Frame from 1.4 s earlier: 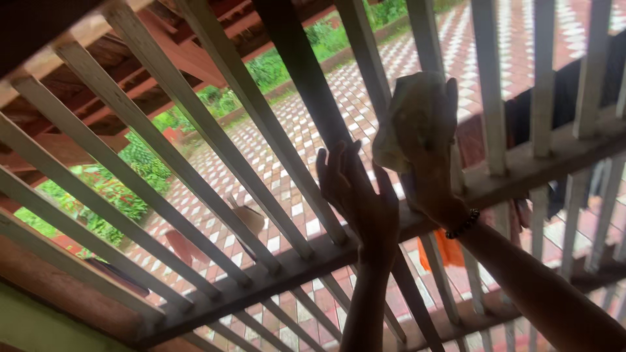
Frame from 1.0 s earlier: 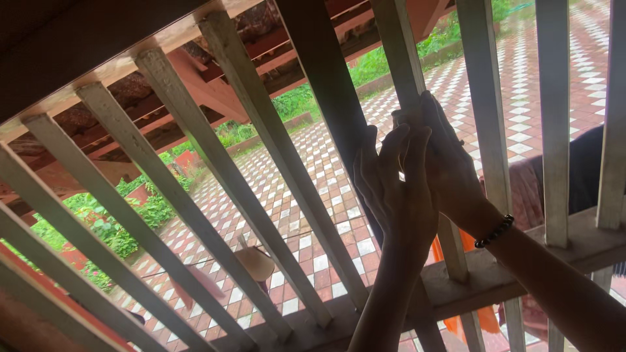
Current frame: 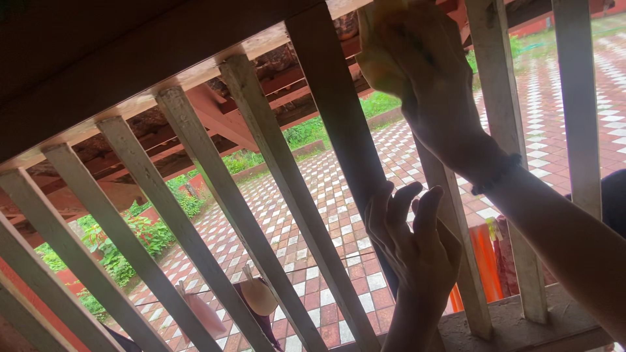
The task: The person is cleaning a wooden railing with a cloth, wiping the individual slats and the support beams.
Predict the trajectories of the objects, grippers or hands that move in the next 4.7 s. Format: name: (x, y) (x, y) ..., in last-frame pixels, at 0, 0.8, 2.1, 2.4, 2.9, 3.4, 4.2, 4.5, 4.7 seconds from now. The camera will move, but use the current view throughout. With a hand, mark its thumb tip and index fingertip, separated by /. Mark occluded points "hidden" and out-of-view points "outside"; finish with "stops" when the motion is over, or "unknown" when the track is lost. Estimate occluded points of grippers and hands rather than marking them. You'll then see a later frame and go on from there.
yellow-green cleaning cloth: (389, 47) (422, 73) (402, 74) (390, 84) (364, 52) (366, 59) (353, 55) (390, 123) (351, 48)
left hand: (428, 207)/(436, 190) (424, 201)/(433, 184) (414, 215)/(424, 191) (420, 207)/(429, 187) (415, 214)/(427, 192) (407, 225)/(416, 200) (392, 220)/(398, 196) (389, 213)/(393, 189) (385, 213)/(393, 190)
right hand: (400, 74)/(389, 41) (419, 60)/(413, 45) (398, 120)/(371, 88) (411, 105)/(404, 56) (393, 81)/(371, 35) (387, 88)/(367, 35) (377, 78)/(354, 26) (378, 155)/(362, 104) (361, 80)/(333, 29)

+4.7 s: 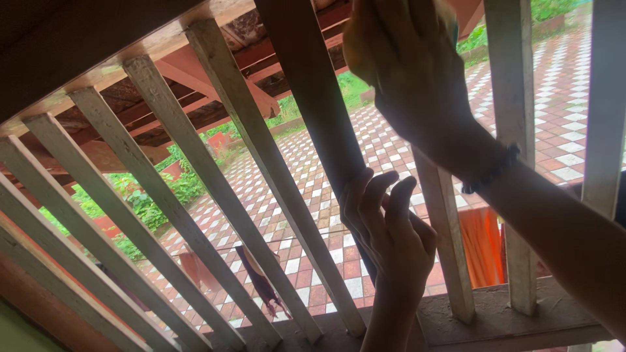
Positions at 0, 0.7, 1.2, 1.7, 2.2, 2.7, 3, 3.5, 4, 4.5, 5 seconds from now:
yellow-green cleaning cloth: (381, 34) (395, 29) (413, 31) (425, 134) (395, 107) (393, 85) (408, 113) (406, 54) (414, 78) (445, 141) (412, 85)
left hand: (397, 203)/(407, 181) (402, 199)/(413, 177) (401, 203)/(414, 178) (417, 182)/(412, 163) (411, 191)/(406, 166) (411, 196)/(410, 170) (406, 197)/(406, 168) (411, 197)/(419, 170) (405, 196)/(413, 171) (425, 182)/(416, 166) (422, 204)/(422, 187)
right hand: (388, 68)/(365, 13) (391, 20)/outside (402, 79)/(410, 68) (417, 181)/(412, 144) (400, 129)/(390, 81) (403, 119)/(402, 66) (407, 138)/(440, 79) (388, 66)/(394, 57) (385, 86)/(396, 77) (424, 157)/(443, 134) (396, 96)/(433, 62)

